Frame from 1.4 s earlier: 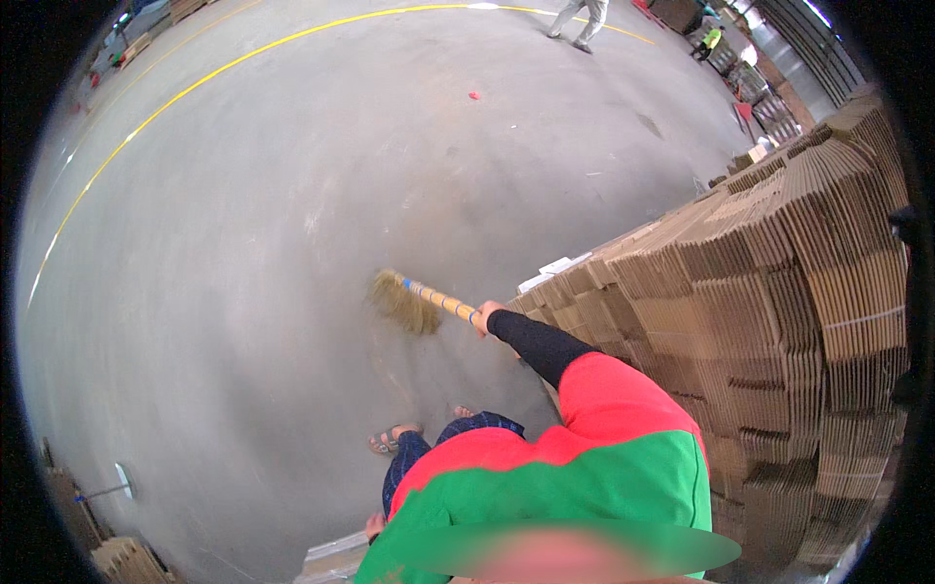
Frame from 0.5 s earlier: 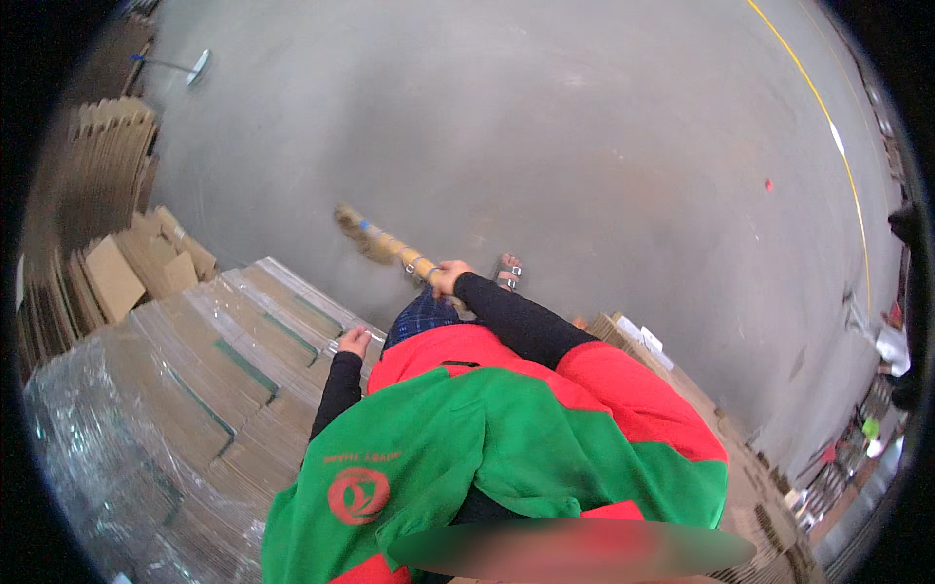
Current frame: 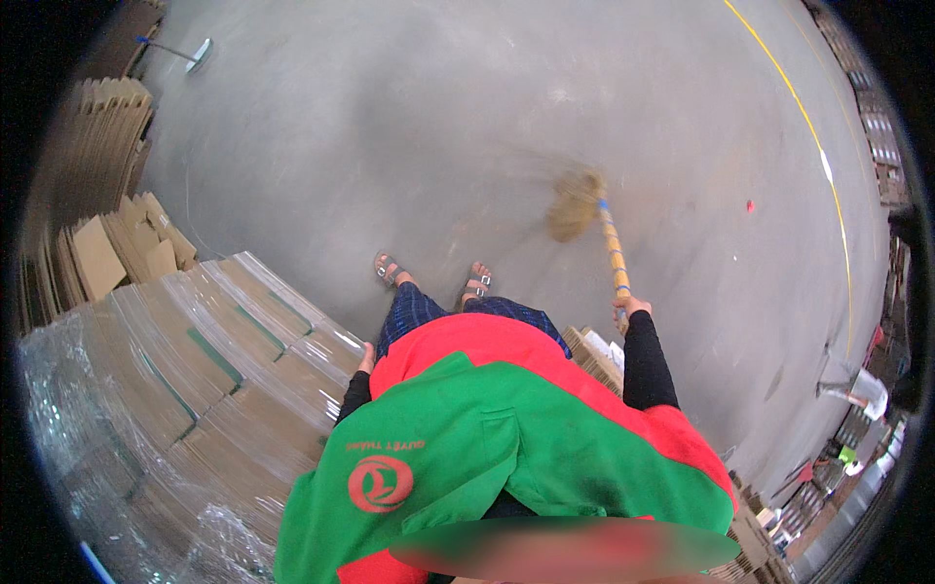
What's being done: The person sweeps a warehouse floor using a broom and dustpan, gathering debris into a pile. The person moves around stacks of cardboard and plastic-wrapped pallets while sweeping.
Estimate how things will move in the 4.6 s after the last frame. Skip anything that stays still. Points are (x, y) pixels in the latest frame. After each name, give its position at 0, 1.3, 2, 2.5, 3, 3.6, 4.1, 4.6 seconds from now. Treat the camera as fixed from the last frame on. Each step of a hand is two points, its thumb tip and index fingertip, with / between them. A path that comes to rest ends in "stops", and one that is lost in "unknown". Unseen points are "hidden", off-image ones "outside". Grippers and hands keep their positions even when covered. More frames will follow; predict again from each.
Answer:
straw broom with yellow and blue handle: (608, 234) (485, 130) (340, 73) (494, 46) (632, 72) outside (577, 3) (660, 17)
left hand: (368, 340)/(390, 344) (330, 270)/(331, 279) (337, 194)/(335, 202) (335, 126)/(330, 131) (358, 74)/(354, 79) outside (334, 17)/(331, 25) outside
right hand: (616, 302)/(620, 302) (528, 198)/(534, 197) (415, 107)/(413, 101) (523, 106)/(527, 102) (587, 94)/(595, 100) outside (560, 25)/(575, 38) (614, 20)/(624, 30)

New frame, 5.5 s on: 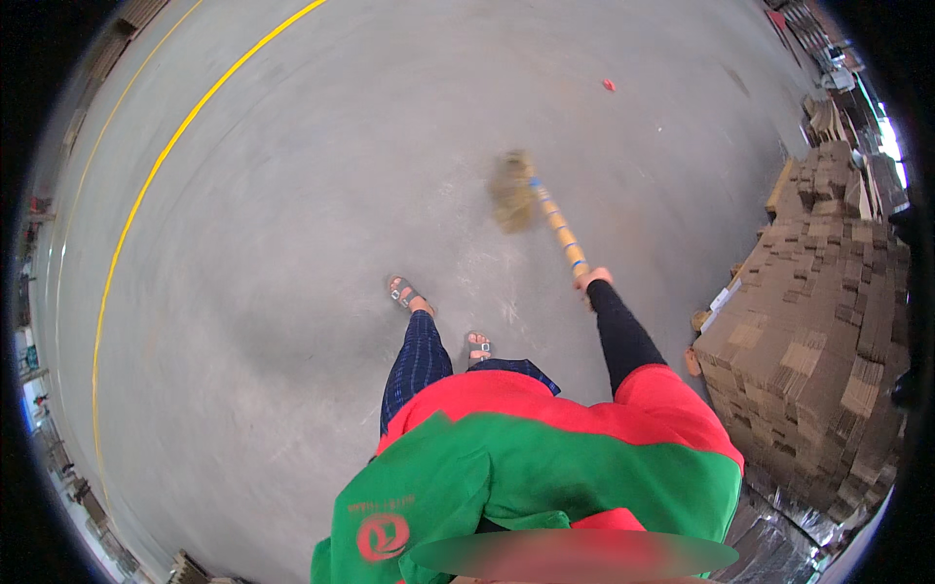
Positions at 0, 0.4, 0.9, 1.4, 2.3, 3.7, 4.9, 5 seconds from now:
straw broom with yellow and blue handle: (549, 212) (523, 167) (356, 205) (568, 95) (484, 270) (565, 298) (643, 323) (627, 345)
left hand: (388, 434)/(384, 433) (316, 303)/(316, 305) (346, 272)/(344, 275) (380, 205)/(375, 207) (520, 46)/(515, 51) (548, 79)/(541, 80) (633, 143)/(628, 141) (643, 148)/(639, 147)
right hand: (577, 287)/(589, 283) (514, 238)/(531, 236) (409, 225)/(401, 214) (602, 149)/(607, 149) (470, 278)/(442, 260) (520, 254)/(518, 249) (584, 281)/(589, 305) (587, 299)/(582, 308)

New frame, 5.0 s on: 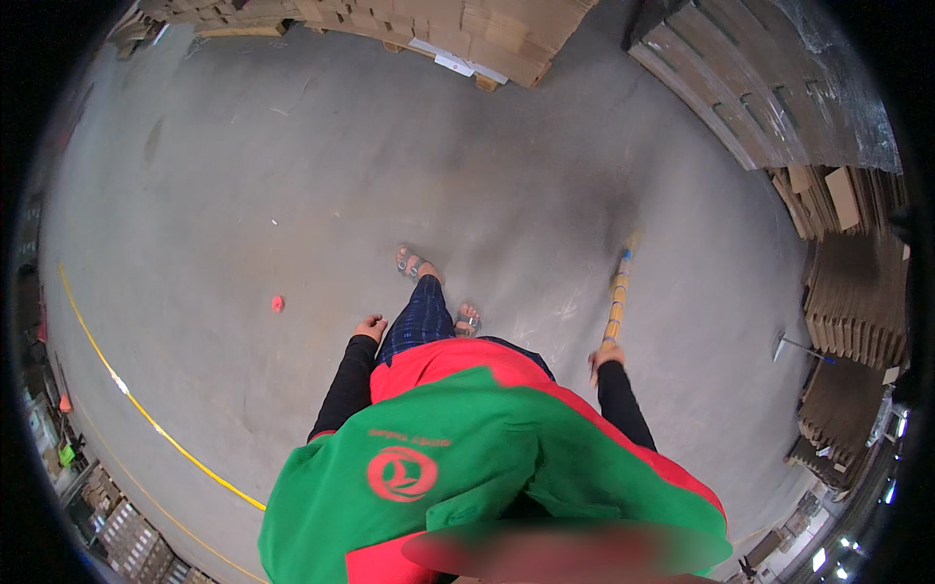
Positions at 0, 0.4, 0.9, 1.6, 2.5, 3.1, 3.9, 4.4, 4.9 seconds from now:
straw broom with yellow and blue handle: (621, 285) (481, 215) (320, 178) (652, 154) (439, 56) (279, 72) (215, 80) (235, 102) (350, 139)
left hand: (384, 320)/(378, 316) (341, 315)/(341, 319) (333, 278)/(334, 280) (428, 230)/(423, 233) (412, 242)/(408, 249) (330, 182)/(332, 190) (360, 123)/(360, 134) (429, 85)/(437, 90) (425, 65)/(432, 74)
right hand: (597, 356)/(602, 352) (482, 280)/(489, 277) (421, 204)/(410, 192) (648, 193)/(655, 194) (553, 84)/(548, 74) (370, 51)/(374, 50) (251, 59)/(259, 55) (268, 18)/(267, 23) (346, 95)/(342, 102)

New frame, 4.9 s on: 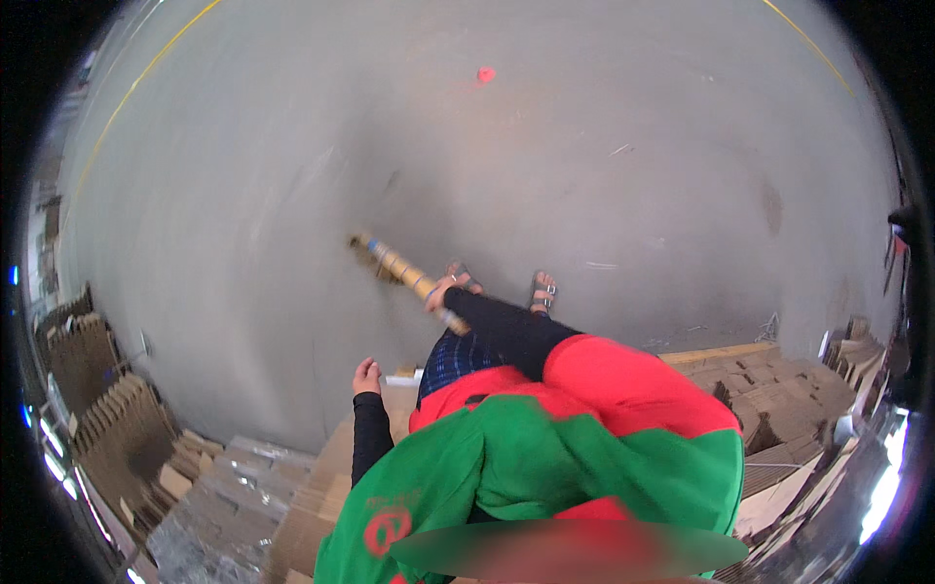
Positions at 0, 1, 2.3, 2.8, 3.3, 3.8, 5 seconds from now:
straw broom with yellow and blue handle: (394, 264) (524, 280) (360, 223) (548, 133) (456, 64) (396, 71) outside
left hand: (372, 363)/(370, 358) (464, 351)/(457, 350) (373, 280)/(369, 279) (373, 316)/(371, 321) (356, 206)/(356, 210) (337, 154)/(338, 159) (323, 178)/(319, 187)
right hand: (427, 306)/(436, 298) (581, 319)/(571, 315) (416, 245)/(415, 233) (571, 199)/(583, 197) (534, 126)/(532, 121) (439, 94)/(446, 92) (448, 20)/(451, 25)

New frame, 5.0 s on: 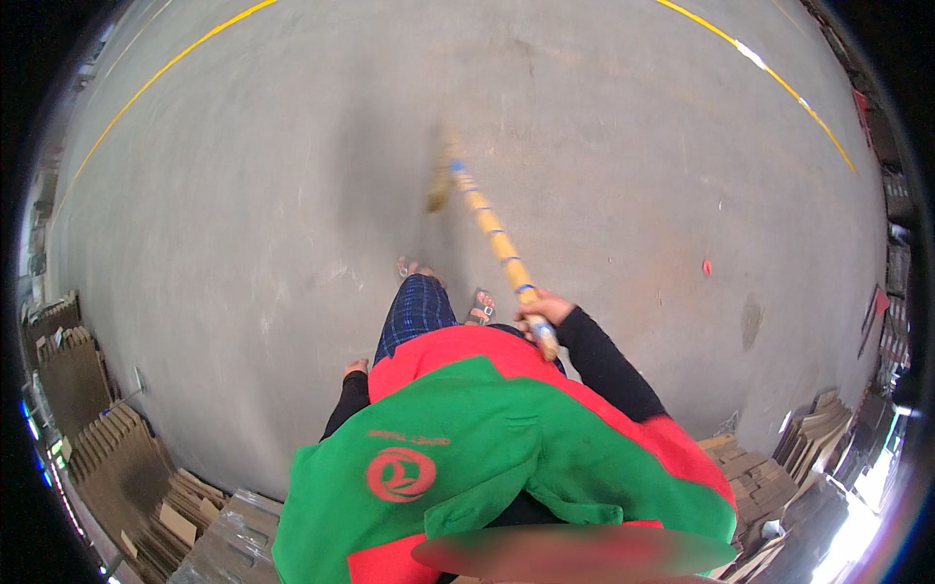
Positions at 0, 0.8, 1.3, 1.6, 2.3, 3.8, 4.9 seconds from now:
straw broom with yellow and blue handle: (485, 219) (566, 148) (453, 39) (345, 38) (597, 64) (419, 50) (371, 106)
left hand: (366, 359)/(360, 360) (312, 238)/(313, 244) (330, 169)/(329, 178) (341, 108)/(340, 112) (363, 151)/(357, 159) (348, 335)/(348, 342) (344, 252)/(344, 257)
right hand: (523, 306)/(522, 299) (559, 190)/(562, 197) (513, 86)/(511, 94) (397, 56)/(398, 54) (601, 109)/(604, 116) (444, 91)/(448, 92) (420, 153)/(426, 143)

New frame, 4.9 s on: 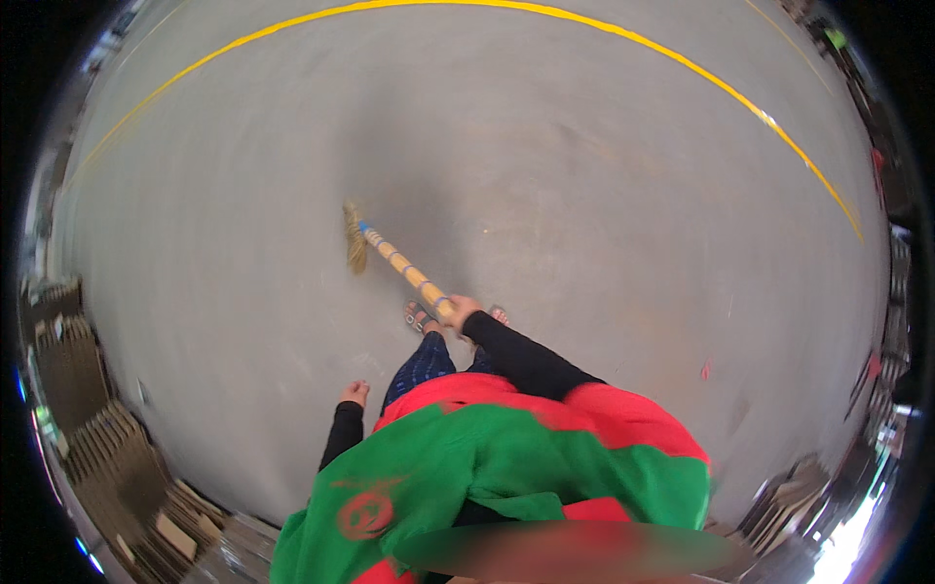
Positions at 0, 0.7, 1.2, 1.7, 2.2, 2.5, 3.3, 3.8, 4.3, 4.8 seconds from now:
straw broom with yellow and blue handle: (392, 255) (649, 275) (501, 174) (326, 142) (548, 99) (585, 81) (288, 13) (434, 1) outside outside
left hand: (366, 383)/(364, 383) (376, 368)/(371, 366) (335, 239)/(335, 240) (309, 240)/(309, 244) (332, 124)/(332, 128) (330, 105)/(330, 109) (299, 53)/(300, 55) (269, 133)/(272, 132) (317, 42)/(318, 50) (340, 13)/(338, 20)
right hand: (441, 322)/(447, 303) (628, 331)/(633, 336) (518, 282)/(533, 281) (359, 163)/(369, 163) (565, 149)/(573, 162) (557, 97)/(567, 107) (312, 24)/(319, 26) (439, 24)/(449, 31) outside outside

